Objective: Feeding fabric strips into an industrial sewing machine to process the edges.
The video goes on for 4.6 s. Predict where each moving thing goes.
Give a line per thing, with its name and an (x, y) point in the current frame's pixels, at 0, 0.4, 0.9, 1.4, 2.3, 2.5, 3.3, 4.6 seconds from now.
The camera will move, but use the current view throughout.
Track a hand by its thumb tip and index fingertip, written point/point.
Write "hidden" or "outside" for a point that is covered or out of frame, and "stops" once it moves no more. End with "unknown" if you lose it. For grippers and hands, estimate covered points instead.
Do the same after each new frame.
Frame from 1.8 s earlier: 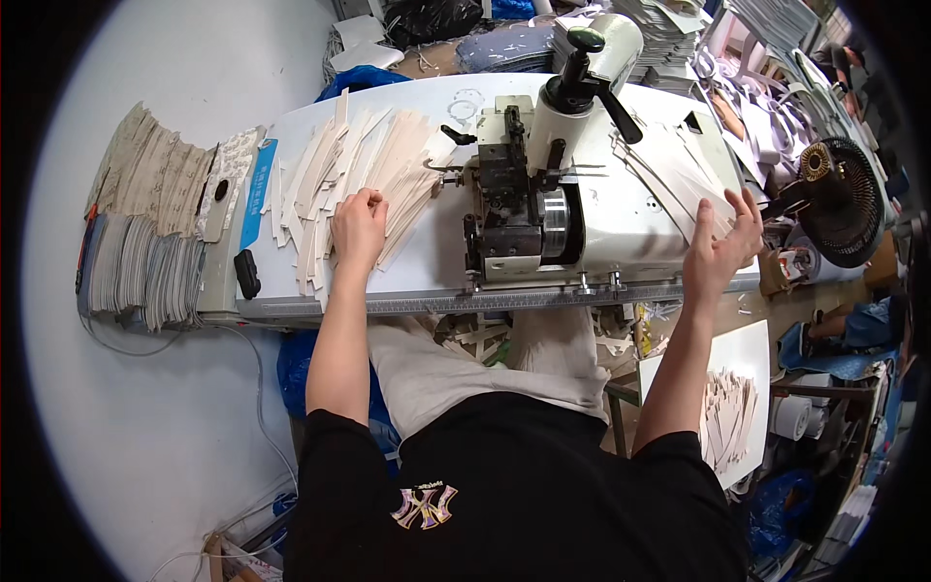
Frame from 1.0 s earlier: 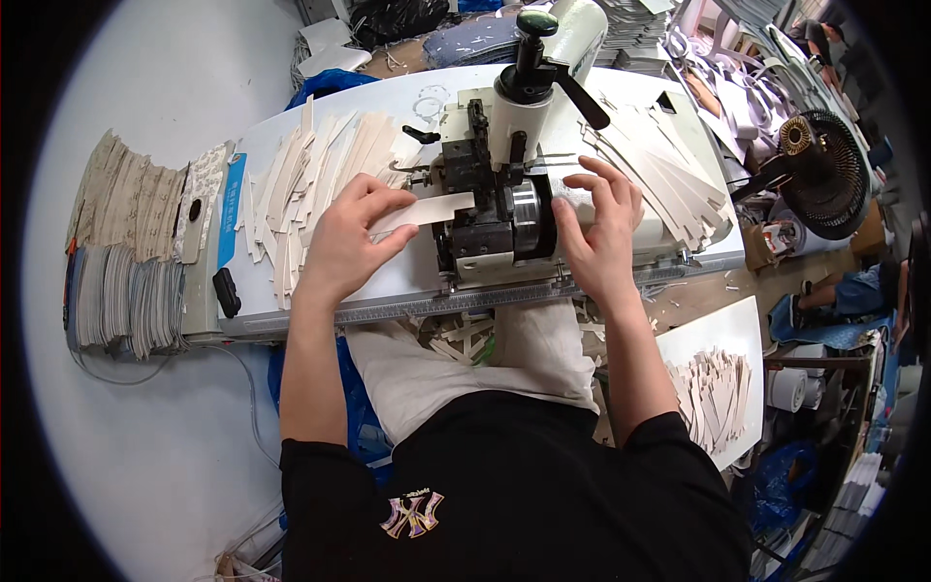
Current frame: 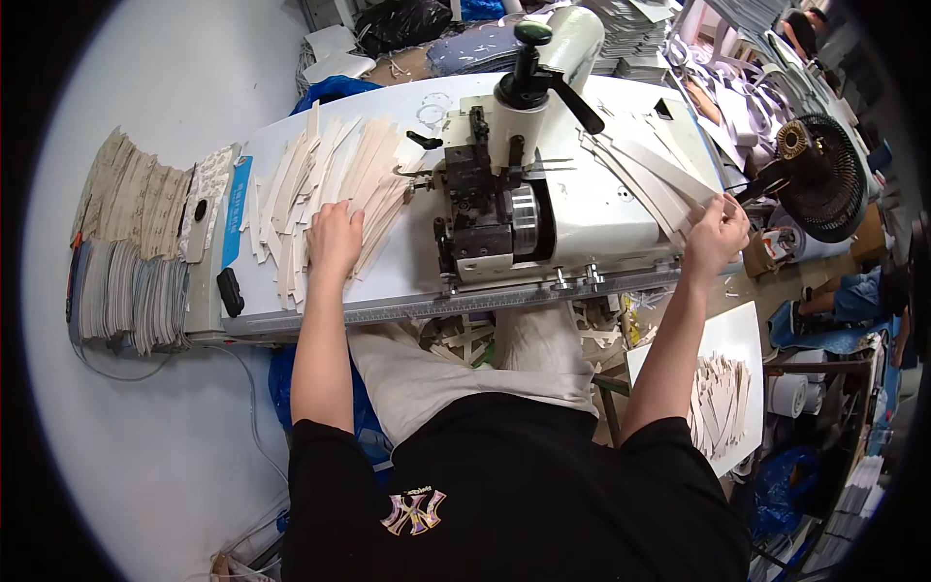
cream fabric strip: hidden (359, 177) (450, 211) (598, 189) hidden hidden hidden hidden
cream fabric strip: hidden hidden hidden hidden (374, 196) (432, 220) (645, 165) hidden
left hand: (360, 210)/(350, 202) (352, 209)/(342, 200) (439, 227)/(439, 201) (466, 213)/(461, 196) (365, 212)/(357, 192) (422, 234)/(422, 205) (376, 202)/(364, 191) (394, 219)/(385, 187)
right hand: (720, 198)/(719, 199) (725, 201)/(745, 196) (545, 201)/(554, 191) (664, 184)/(667, 190) (605, 203)/(619, 186) (554, 215)/(564, 198) (704, 183)/(708, 184) (572, 219)/(578, 196)

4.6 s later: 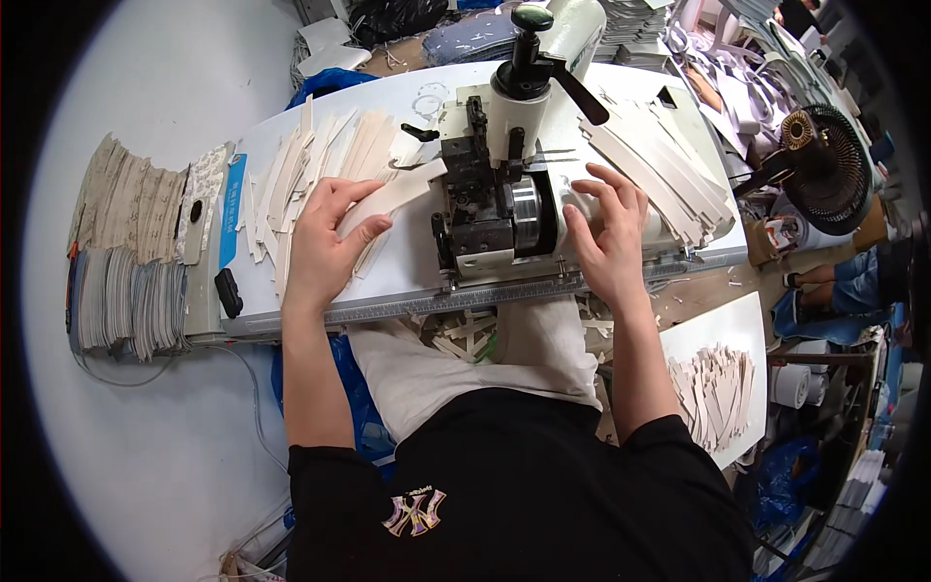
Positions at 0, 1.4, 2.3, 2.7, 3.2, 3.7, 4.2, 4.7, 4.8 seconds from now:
cream fabric strip: (390, 195) (685, 149) hidden hidden hidden hidden hidden hidden hidden
cream fabric strip: hidden hidden (427, 206) (440, 208) (536, 187) (672, 160) hidden hidden hidden
cream fabric strip: hidden hidden hidden hidden hidden hidden (346, 177) (445, 205) (473, 199)
left hand: (386, 219)/(376, 186) (363, 212)/(349, 199) (419, 220)/(410, 192) (430, 224)/(424, 195) (477, 216)/(472, 187) (360, 212)/(351, 202) (348, 212)/(336, 198) (436, 223)/(433, 195) (460, 219)/(455, 192)
right hand: (570, 212)/(577, 188) (720, 176)/(721, 168) (619, 192)/(629, 174) (544, 200)/(552, 184) (599, 175)/(602, 169) (718, 182)/(727, 181) (640, 187)/(664, 163) (537, 193)/(544, 176) (536, 189)/(544, 176)

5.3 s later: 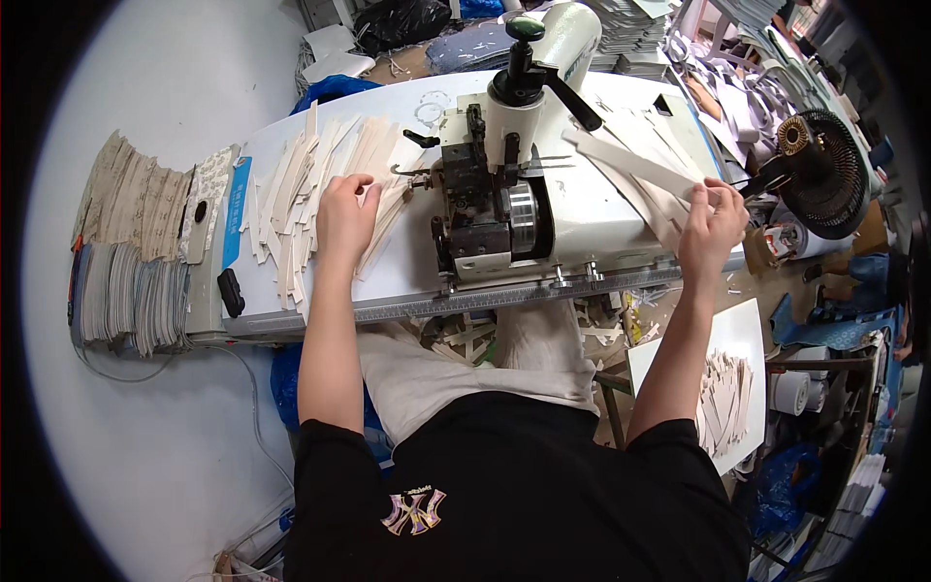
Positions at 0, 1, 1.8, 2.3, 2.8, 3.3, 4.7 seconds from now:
cream fabric strip: hidden (468, 206) (643, 174) (629, 169) (629, 169) hidden hidden
cream fabric strip: hidden hidden (391, 231) (396, 180) (470, 206) (598, 181) hidden
left hand: (380, 193)/(371, 184) (454, 222)/(449, 197) (385, 219)/(368, 210) (382, 196)/(386, 179) (475, 222)/(473, 186) (473, 211)/(464, 186) (449, 229)/(442, 201)
right hand: (694, 186)/(698, 189) (535, 198)/(545, 186) (702, 187)/(718, 187) (591, 212)/(607, 191) (538, 200)/(548, 189) (671, 186)/(673, 196) (533, 207)/(544, 191)

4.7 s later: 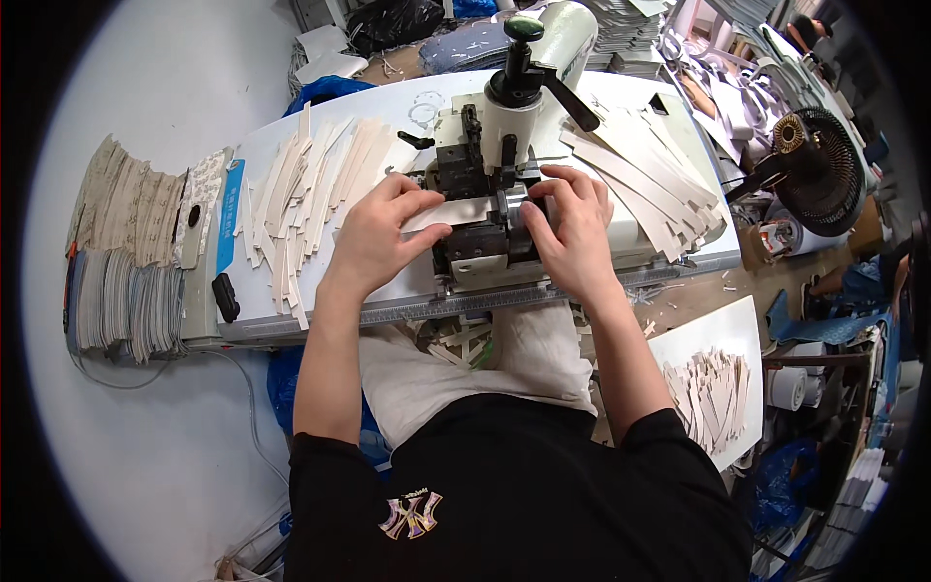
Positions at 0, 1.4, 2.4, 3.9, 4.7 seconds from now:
cream fabric strip: hidden (396, 213) (649, 160) hidden hidden
cream fabric strip: hidden hidden hidden (450, 258) (507, 201)
left hand: (443, 231)/(436, 203) (376, 229)/(373, 205) (388, 202)/(378, 191) (474, 276)/(467, 242) (482, 220)/(472, 197)
right hand: (528, 208)/(539, 192) (593, 202)/(607, 183) (696, 188)/(695, 190) (512, 255)/(506, 265) (562, 187)/(570, 179)

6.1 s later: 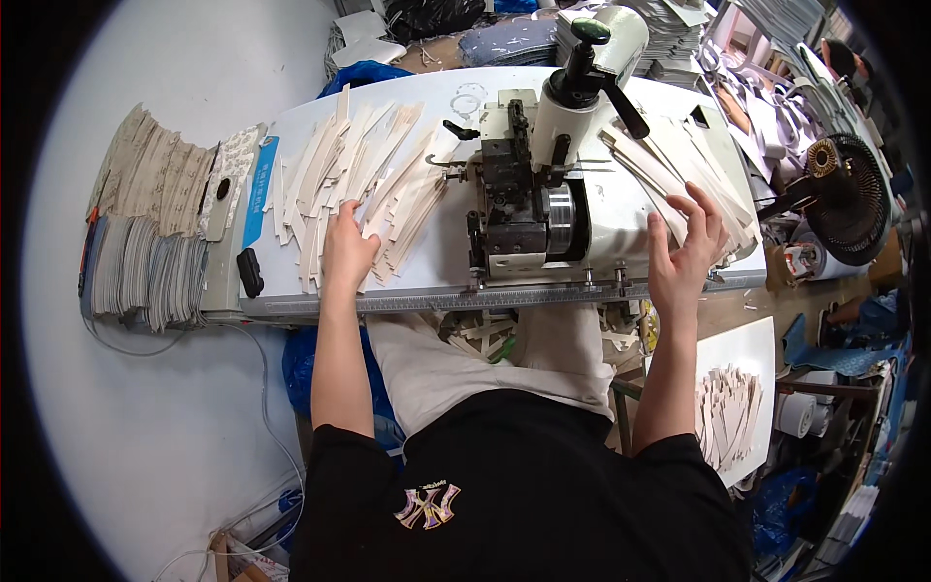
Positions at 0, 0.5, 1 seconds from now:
cream fabric strip: (372, 189) (361, 203) (495, 201)
left hand: (371, 234)/(355, 206) (337, 239)/(338, 207) (475, 217)/(471, 187)
right hand: (655, 217)/(669, 199) (635, 217)/(645, 199) (570, 207)/(582, 190)

